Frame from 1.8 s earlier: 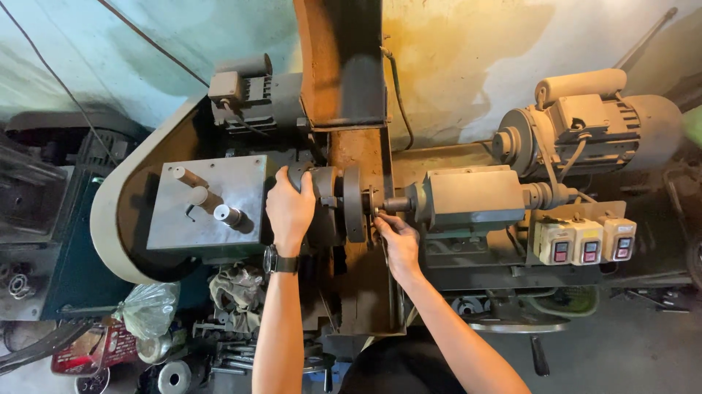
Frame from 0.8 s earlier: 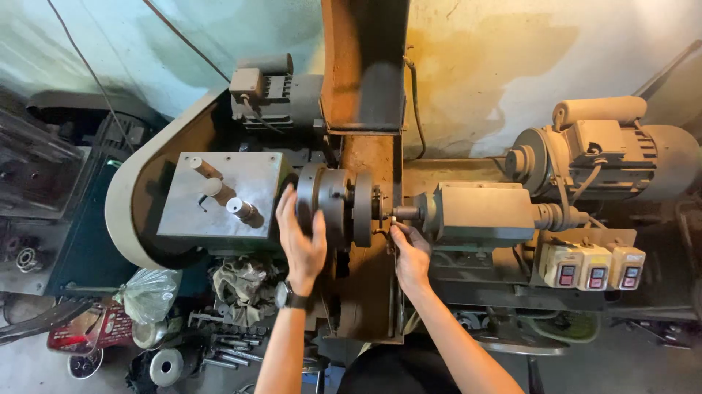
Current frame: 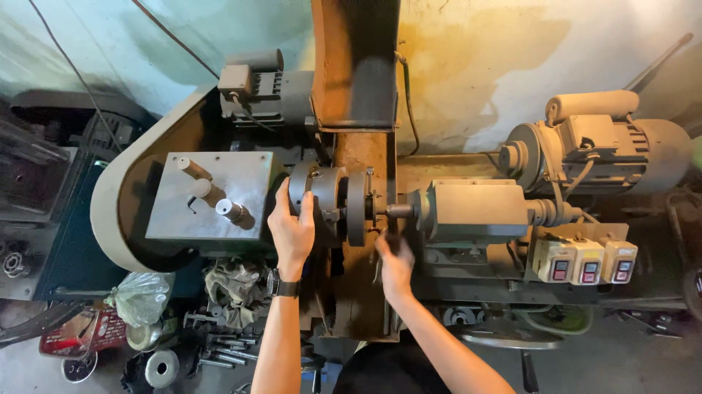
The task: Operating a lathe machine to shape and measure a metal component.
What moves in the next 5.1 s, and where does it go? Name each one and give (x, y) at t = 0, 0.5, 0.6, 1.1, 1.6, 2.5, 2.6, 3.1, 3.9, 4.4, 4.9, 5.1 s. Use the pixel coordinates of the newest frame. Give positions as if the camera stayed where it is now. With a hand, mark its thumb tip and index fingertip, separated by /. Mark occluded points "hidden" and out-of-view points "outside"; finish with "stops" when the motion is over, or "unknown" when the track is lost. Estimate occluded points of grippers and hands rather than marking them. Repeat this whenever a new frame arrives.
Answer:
round metal lathe chuck: (328, 205) (352, 188) (352, 188) (352, 188) hidden hidden hidden hidden hidden hidden hidden hidden
curved green chuck guard: (355, 63) (355, 63) (355, 63) outside (319, 200) (337, 215) stops
slim metal wrench: (380, 263) (428, 251) (428, 251) (428, 251) hidden hidden hidden hidden hidden hidden hidden hidden
left hand: (307, 192)/(289, 176) (361, 71)/(342, 23) outside outside (304, 308)/(258, 283) (325, 366)/(312, 360) (308, 365)/(302, 361) (269, 377)/(266, 378) (248, 363)/(234, 361) (284, 350)/(254, 358) (270, 343)/(278, 347) (271, 342)/(274, 346)
right hand: (382, 237)/(383, 234) (464, 201)/(472, 193) (451, 197)/(462, 182) (456, 184)/(467, 172) (377, 324)/(375, 317) (338, 363)/(336, 355) (328, 368)/(329, 360) (315, 358)/(315, 353) (314, 359)/(313, 352) (316, 358)/(317, 351) (323, 363)/(324, 355) (326, 367)/(327, 358)

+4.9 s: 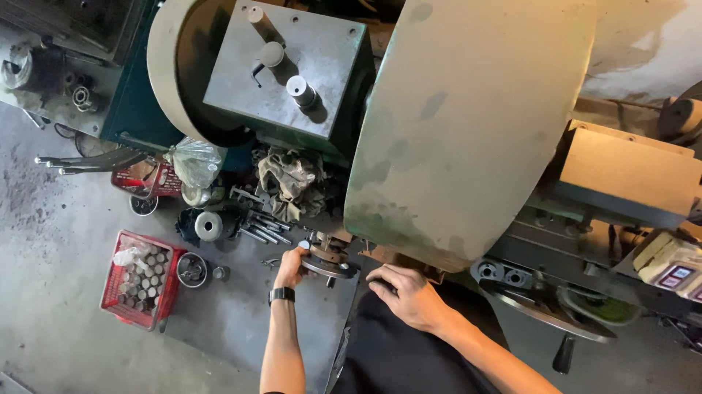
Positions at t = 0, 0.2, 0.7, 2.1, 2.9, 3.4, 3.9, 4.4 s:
small metal handwheel: (327, 265) (329, 265) (307, 270) (317, 272) (317, 272) (313, 267) (305, 264) (307, 267)
left hand: (306, 248)/(312, 253) (307, 247)/(309, 252) (283, 258)/(275, 260) (661, 263)/(658, 232) (447, 313)/(446, 302) (304, 259)/(292, 262) (297, 253)/(269, 260) (299, 255)/(273, 263)
right hand: (371, 288)/(372, 280) (373, 292)/(374, 284) (401, 299)/(401, 290) outside (589, 325)/(591, 316) (464, 352)/(460, 330) (465, 340)/(461, 319) (491, 309)/(490, 289)

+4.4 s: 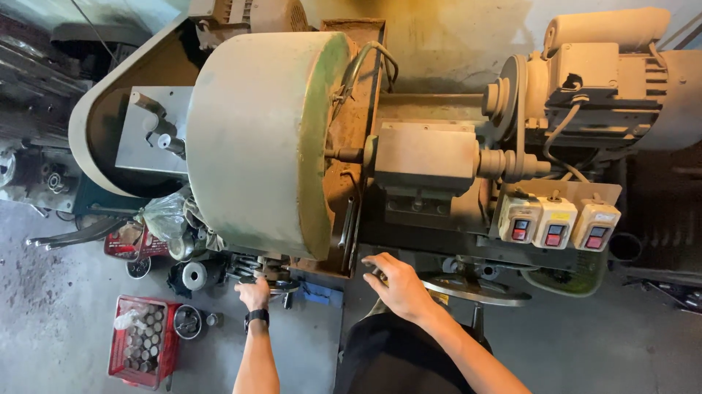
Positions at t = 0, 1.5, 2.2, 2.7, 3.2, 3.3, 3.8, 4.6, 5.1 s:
large handwheel with black handle: (474, 290) (474, 290) (474, 290) (474, 290) (474, 290) (474, 290) (474, 290) (459, 279) (463, 281)
left hand: (260, 275)/(239, 286) (265, 273)/(247, 284) (267, 270)/(251, 278) (267, 267)/(249, 279) (268, 269)/(251, 278) (269, 269)/(251, 279) (247, 277)/(244, 289) (458, 201)/(457, 159) (451, 199)/(456, 157)
right hand: (366, 278)/(365, 262) (363, 199)/(357, 189) (324, 310)/(315, 286) (329, 311)/(321, 285) (330, 311)/(323, 285) (331, 311)/(324, 285) (360, 304)/(357, 279) (495, 295)/(504, 303) (414, 289)/(414, 298)

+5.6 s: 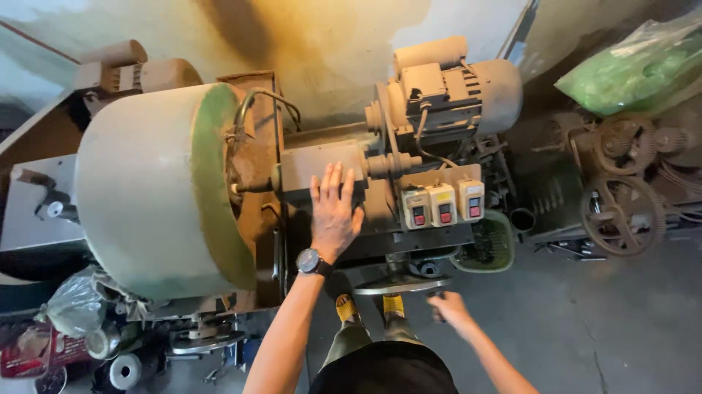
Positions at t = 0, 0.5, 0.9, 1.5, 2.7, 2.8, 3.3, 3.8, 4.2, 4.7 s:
left hand: (358, 210)/(350, 170) (356, 209)/(350, 169) (349, 209)/(348, 170) (354, 213)/(349, 173) (369, 217)/(354, 171) (368, 219)/(350, 171) (366, 213)/(347, 170) (373, 212)/(350, 168) stops
right hand: (430, 299)/(433, 304) (411, 304)/(412, 307) (366, 306)/(368, 313) (442, 296)/(450, 297) (444, 287)/(454, 287) (441, 288)/(449, 290) (359, 306)/(365, 314) (443, 286)/(451, 296) (380, 300)/(385, 306) (419, 299)/(421, 301)

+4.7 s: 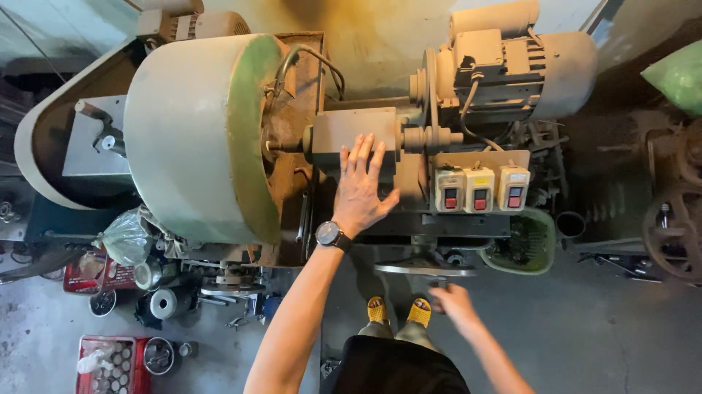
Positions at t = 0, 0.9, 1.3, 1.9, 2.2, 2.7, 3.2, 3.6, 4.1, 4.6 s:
small metal handwheel: (231, 290) (231, 290) (231, 290) (231, 290) (240, 289) (250, 288) (234, 296) stops
large handwheel with black handle: (424, 269) (424, 273) (421, 271) (409, 271) (409, 271) (409, 271) (409, 271) (424, 276) (433, 273) (430, 273)
left hand: (398, 193)/(381, 142) (389, 192)/(376, 145) (396, 192)/(379, 145) (224, 299)/(220, 306) (236, 277)/(223, 291) (242, 280)/(229, 291) (305, 295)/(300, 278) (403, 193)/(396, 153) (400, 191)/(388, 149) (397, 192)/(386, 149)
right hand: (433, 290)/(434, 293) (370, 286)/(371, 293) (450, 289)/(451, 294) (398, 303)/(400, 294) (302, 329)/(301, 316) (304, 328)/(304, 316) (457, 276)/(458, 272) (462, 287)/(461, 296) (406, 291)/(407, 304) (429, 296)/(428, 308)

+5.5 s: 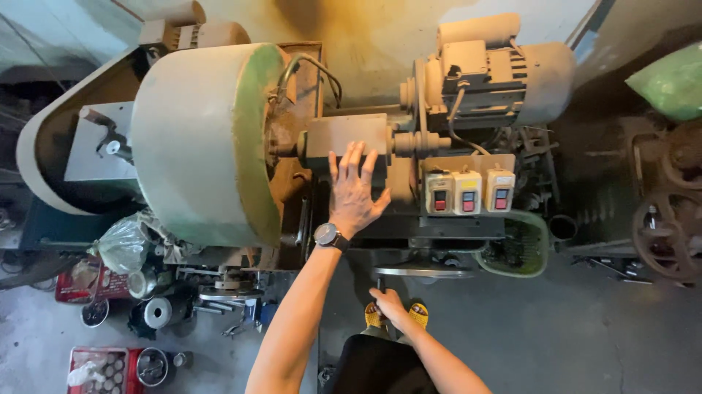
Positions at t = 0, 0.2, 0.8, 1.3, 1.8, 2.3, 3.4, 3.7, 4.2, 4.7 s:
left hand: (388, 191)/(373, 150) (389, 191)/(377, 150) (398, 199)/(386, 152) (393, 199)/(378, 153) (407, 200)/(389, 152) (410, 202)/(393, 150) (447, 237)/(451, 199) (457, 239)/(455, 197) (381, 187)/(361, 150) (392, 197)/(367, 150)
right hand: (371, 290)/(376, 303) (384, 294)/(386, 301) (459, 295)/(464, 305) (371, 291)/(376, 306) (470, 294)/(466, 307) (413, 309)/(426, 301) (474, 239)/(484, 203) (476, 234)/(483, 199) (455, 303)/(484, 296) (389, 292)/(394, 284)

